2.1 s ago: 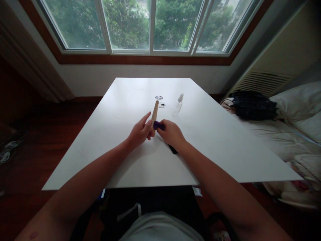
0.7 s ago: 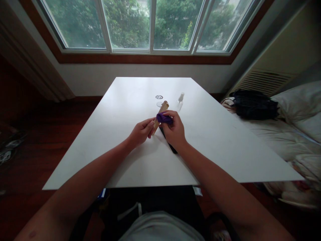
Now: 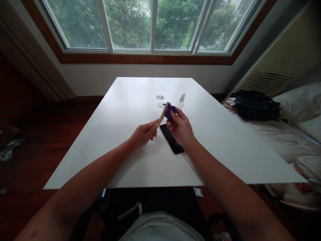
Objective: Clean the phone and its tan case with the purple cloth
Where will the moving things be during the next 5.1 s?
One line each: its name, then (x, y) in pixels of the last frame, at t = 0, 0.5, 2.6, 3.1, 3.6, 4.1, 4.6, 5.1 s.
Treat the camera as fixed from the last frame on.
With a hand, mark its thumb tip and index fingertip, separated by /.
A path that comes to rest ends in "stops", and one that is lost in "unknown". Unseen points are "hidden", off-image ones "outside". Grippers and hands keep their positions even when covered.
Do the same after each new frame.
tan phone case: (161, 117) (161, 117) (153, 110) (150, 109) (155, 111) (161, 115) (162, 117) (161, 114)
purple cloth: (170, 112) (168, 115) (154, 126) (152, 126) (162, 118) (172, 114) (167, 119) (174, 117)
left hand: (158, 126)/(161, 119) (158, 127)/(160, 119) (154, 123)/(151, 113) (153, 120)/(151, 111) (152, 120)/(155, 115) (154, 122)/(158, 119) (159, 128)/(160, 120) (158, 130)/(152, 113)

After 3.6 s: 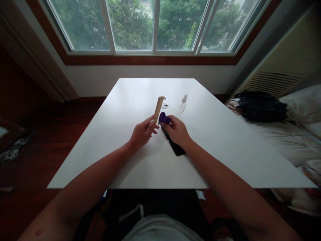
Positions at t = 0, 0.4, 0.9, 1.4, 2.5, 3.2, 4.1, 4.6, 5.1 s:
tan phone case: (157, 112) (164, 117) (164, 118) (163, 116) (150, 125) (151, 126) (151, 125) (156, 124) (158, 133)
purple cloth: (164, 119) (175, 115) (170, 120) (176, 118) (165, 133) (163, 122) (162, 124) (168, 122) (162, 128)
left hand: (155, 122)/(157, 116) (156, 124)/(160, 121) (161, 129)/(162, 121) (160, 131)/(154, 114) unknown
right hand: (163, 123)/(162, 122) (171, 118)/(174, 109) (166, 125)/(167, 122) (169, 118)/(171, 113) (159, 135)/(156, 135) (165, 124)/(164, 114) (160, 128)/(158, 126) (164, 123)/(165, 121) (160, 129)/(156, 125)

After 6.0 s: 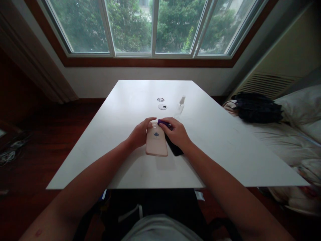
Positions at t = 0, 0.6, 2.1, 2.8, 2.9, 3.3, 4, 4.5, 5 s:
tan phone case: (156, 139) (156, 134) (153, 126) (150, 121) (150, 120) (150, 120) (148, 116) (151, 117) (151, 119)
purple cloth: (164, 124) (161, 124) (163, 134) (167, 129) (165, 128) (166, 128) (178, 122) (178, 124) (174, 131)
left hand: (152, 132)/(157, 119) (150, 129)/(154, 122) (146, 128)/(149, 120) (147, 124)/(147, 118) (148, 123)/(147, 118) (149, 122)/(148, 119) (152, 122)/(149, 126) (151, 119)/(153, 128) (153, 121)/(156, 125)
right hand: (162, 124)/(159, 121) (160, 125)/(161, 119) (167, 130)/(165, 124) (171, 123)/(170, 120) (168, 125)/(168, 122) (166, 128)/(164, 128) (183, 112)/(183, 112) (180, 114)/(181, 114) unknown

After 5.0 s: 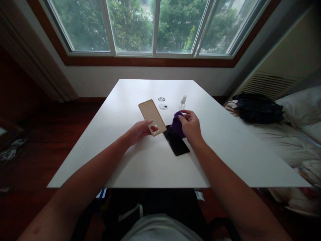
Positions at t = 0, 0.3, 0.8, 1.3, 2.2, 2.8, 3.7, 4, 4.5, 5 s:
tan phone case: (152, 118) (158, 119) (158, 118) (154, 120) (154, 125) stops
purple cloth: (175, 131) (171, 136) (173, 137) (170, 137) (168, 131) (170, 150) (172, 135) (172, 135) (171, 133) (170, 117)
black smartphone: (176, 140) (176, 140) (176, 140) (176, 140) (176, 140) (176, 140) (176, 140) (176, 140) (178, 137) (174, 127)
left hand: (154, 120)/(157, 124) (155, 125)/(164, 127) (155, 128)/(160, 130) (151, 122)/(152, 125) (162, 131)/(160, 117) (166, 139)/(159, 143) (166, 146)/(168, 143) stops

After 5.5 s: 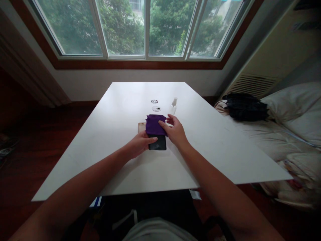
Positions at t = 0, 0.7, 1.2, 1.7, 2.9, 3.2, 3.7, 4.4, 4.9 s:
purple cloth: (156, 125) (157, 122) (156, 125) (154, 126) (160, 124) (161, 125) (165, 124) (167, 121) (159, 129)
black smartphone: (157, 134) (156, 131) (154, 131) (154, 131) (156, 130) (157, 129) (158, 130) (156, 133) (154, 128)
left hand: (159, 140)/(161, 133) (159, 139)/(160, 130) (159, 137)/(160, 126) (159, 139)/(159, 131) (156, 132)/(148, 120) (156, 133)/(146, 120) (158, 132)/(159, 121) (156, 136)/(152, 121) (151, 129)/(149, 119)
right hand: (161, 121)/(166, 115) (160, 122)/(163, 114) (145, 137)/(144, 122) (151, 128)/(154, 117) (159, 125)/(157, 120) (158, 127)/(156, 124) (162, 119)/(160, 122) (164, 120)/(163, 116) (155, 132)/(153, 126)

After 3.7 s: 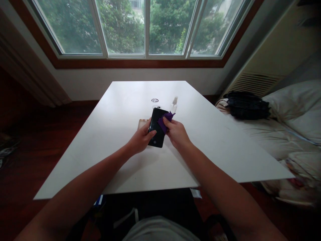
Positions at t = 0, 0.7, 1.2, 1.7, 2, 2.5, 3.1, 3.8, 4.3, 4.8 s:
purple cloth: (165, 123) (167, 120) (160, 127) (165, 122) (162, 121) (158, 124) (148, 125) (142, 123) (148, 123) (147, 130)
black smartphone: (158, 128) (158, 131) (155, 127) (157, 126) (156, 124) (155, 126) (147, 130) (140, 125) (147, 124) (145, 135)
left hand: (158, 131)/(159, 120) (157, 134)/(153, 120) (152, 128)/(149, 117) (156, 129)/(158, 125) (153, 126)/(154, 119) (151, 124)/(152, 125) (152, 123)/(154, 124) (142, 123)/(145, 117) (133, 113)/(138, 113) (152, 134)/(152, 121)
right hand: (162, 117)/(161, 120) (165, 119)/(163, 115) (155, 131)/(153, 125) (162, 116)/(160, 122) (158, 122)/(158, 116) (154, 126)/(159, 116) (146, 133)/(156, 113) (145, 141)/(152, 119) (156, 136)/(158, 114) (153, 138)/(147, 122)

